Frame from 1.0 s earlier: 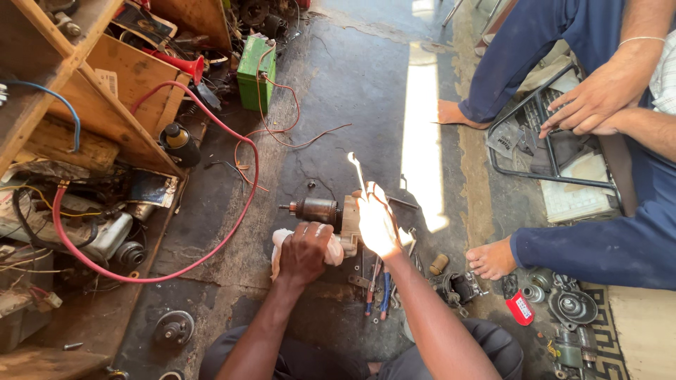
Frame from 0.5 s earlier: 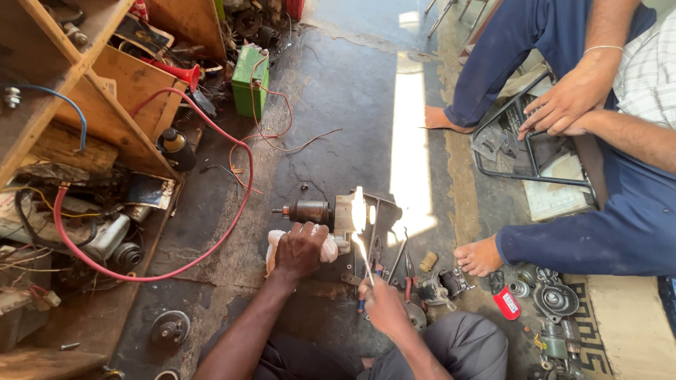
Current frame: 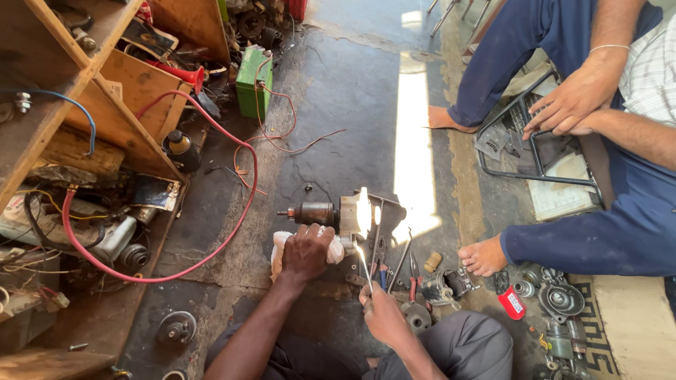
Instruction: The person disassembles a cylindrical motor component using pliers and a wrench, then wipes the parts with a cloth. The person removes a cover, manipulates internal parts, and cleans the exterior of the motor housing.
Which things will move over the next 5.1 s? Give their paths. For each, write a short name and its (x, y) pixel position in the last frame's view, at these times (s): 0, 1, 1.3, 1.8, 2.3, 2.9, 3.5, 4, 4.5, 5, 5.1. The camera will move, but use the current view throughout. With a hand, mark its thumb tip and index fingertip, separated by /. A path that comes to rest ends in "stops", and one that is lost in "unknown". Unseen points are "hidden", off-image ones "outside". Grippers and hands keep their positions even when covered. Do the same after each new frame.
pale pink-white cloth: (294, 247) (294, 252) (291, 250) (293, 250) (295, 250) (295, 248) (294, 248) (292, 251) (296, 263) (306, 259) (306, 258)
left hand: (321, 247)/(326, 237) (322, 246)/(328, 231) (319, 257)/(322, 247) (319, 261)/(324, 243) (327, 258)/(329, 241) (321, 250)/(326, 240) (321, 247)/(327, 237) (319, 262)/(327, 237) (322, 262)/(293, 243) (322, 250)/(309, 239) (320, 247)/(311, 241)
right hand: (367, 300)/(364, 298) (348, 278)/(385, 248) (351, 290)/(356, 284) (373, 302)/(368, 268) (366, 283)/(364, 283) (362, 289)/(374, 292) (354, 281)/(366, 286) (350, 284)/(362, 290) (344, 281)/(358, 290) (352, 282)/(367, 291) (351, 284)/(364, 295)

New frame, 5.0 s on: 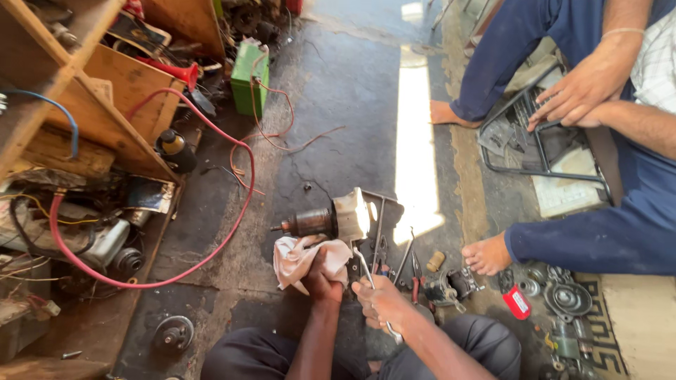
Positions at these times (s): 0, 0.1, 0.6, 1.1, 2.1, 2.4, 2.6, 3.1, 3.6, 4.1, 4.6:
silver ring wrench: (374, 289) (374, 291) (365, 290) (374, 273) (372, 208) (383, 198) (395, 206) (403, 185) (379, 180) stops
pale pink-white cloth: (306, 260) (306, 259) (304, 255) (305, 246) (304, 226) (310, 204) (308, 201) (305, 199) (305, 202) (306, 207) (307, 207)
left hand: (322, 251)/(309, 239) (321, 247)/(311, 241) (319, 240)/(306, 233) (314, 234)/(303, 229) (314, 214)/(301, 207) (319, 187)/(310, 181) (316, 186)/(308, 181) (316, 186)/(305, 179) (313, 190)/(298, 179) (313, 193)/(297, 184) (314, 196)/(300, 186)
right hand: (354, 283)/(368, 293) (352, 286)/(366, 296) (350, 294)/(355, 294) (355, 270)/(369, 279) (373, 210)/(372, 203) (382, 183)/(376, 196) (393, 186)/(387, 200) (427, 160)/(403, 174) (402, 152)/(383, 170) (382, 155)/(378, 170) (389, 156)/(384, 175)

